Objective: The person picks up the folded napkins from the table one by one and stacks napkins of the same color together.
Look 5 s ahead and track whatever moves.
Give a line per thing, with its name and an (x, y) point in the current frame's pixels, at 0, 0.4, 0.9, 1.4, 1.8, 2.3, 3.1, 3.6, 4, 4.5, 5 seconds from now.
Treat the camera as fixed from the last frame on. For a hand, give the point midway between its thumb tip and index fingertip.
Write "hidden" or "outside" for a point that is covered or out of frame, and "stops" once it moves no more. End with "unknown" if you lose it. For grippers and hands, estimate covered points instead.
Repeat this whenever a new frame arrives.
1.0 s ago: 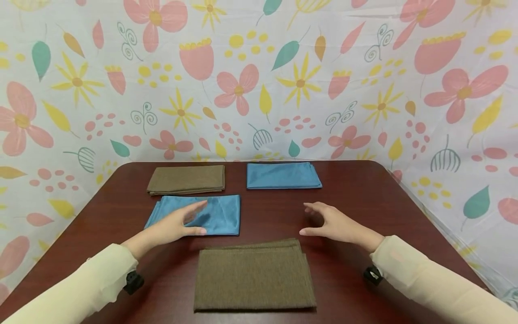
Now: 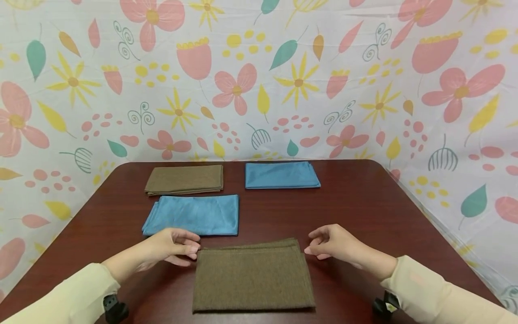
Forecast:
folded olive-brown napkin: (253, 276) (253, 276) (252, 277) (252, 279) (250, 278) (250, 271) (252, 236) (250, 216) (248, 207) (243, 199) (240, 195)
left hand: (208, 243) (206, 255) (207, 263) (211, 263) (212, 259) (212, 257) (216, 224) (215, 206) (214, 198) (208, 191) (200, 186)
right hand: (315, 244) (314, 254) (308, 260) (308, 259) (308, 261) (307, 258) (308, 222) (304, 203) (300, 195) (295, 189) (291, 183)

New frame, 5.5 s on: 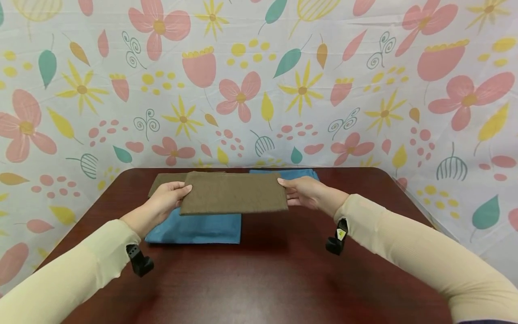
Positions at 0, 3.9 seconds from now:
folded olive-brown napkin: (234, 193) (190, 178)
right hand: (291, 182) (236, 176)

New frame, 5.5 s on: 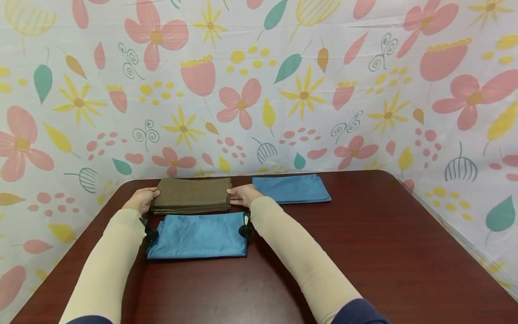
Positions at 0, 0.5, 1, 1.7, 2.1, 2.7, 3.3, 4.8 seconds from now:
right hand: (241, 189) (241, 188) (243, 188) (249, 183) (254, 181) (266, 176) (279, 170) (310, 172)

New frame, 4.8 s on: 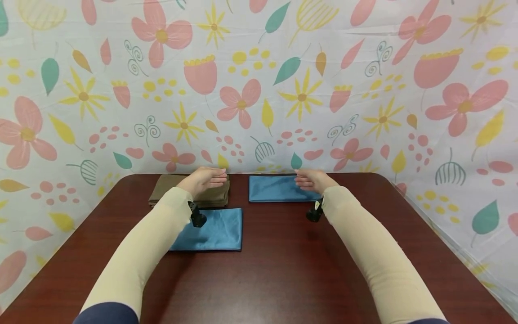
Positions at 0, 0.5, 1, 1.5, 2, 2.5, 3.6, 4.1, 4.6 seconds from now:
folded blue napkin: (284, 188) (284, 188) (284, 188) (284, 188) (285, 188) (284, 190) (280, 181) (274, 179) (264, 177)
left hand: (232, 170) (238, 176) (247, 179) (252, 183) (257, 186) (260, 186) (251, 179) (246, 174) (236, 171)
right hand: (306, 172) (320, 173) (328, 176) (332, 179) (327, 183) (324, 183) (319, 175) (314, 174) (309, 171)

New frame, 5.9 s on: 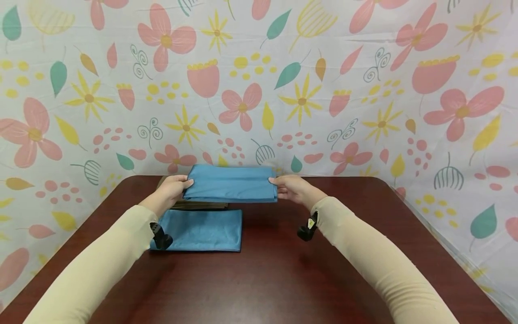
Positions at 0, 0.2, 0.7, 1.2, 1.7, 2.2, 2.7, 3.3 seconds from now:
folded blue napkin: (231, 184) (228, 186) (216, 195) (205, 206) (199, 215) (198, 225) stops
left hand: (204, 180) (200, 183) (190, 190) (178, 199) (172, 209) (170, 218) (169, 221) unknown
right hand: (282, 178) (278, 181) (268, 190) (256, 202) (253, 209) (248, 216) (248, 218) unknown

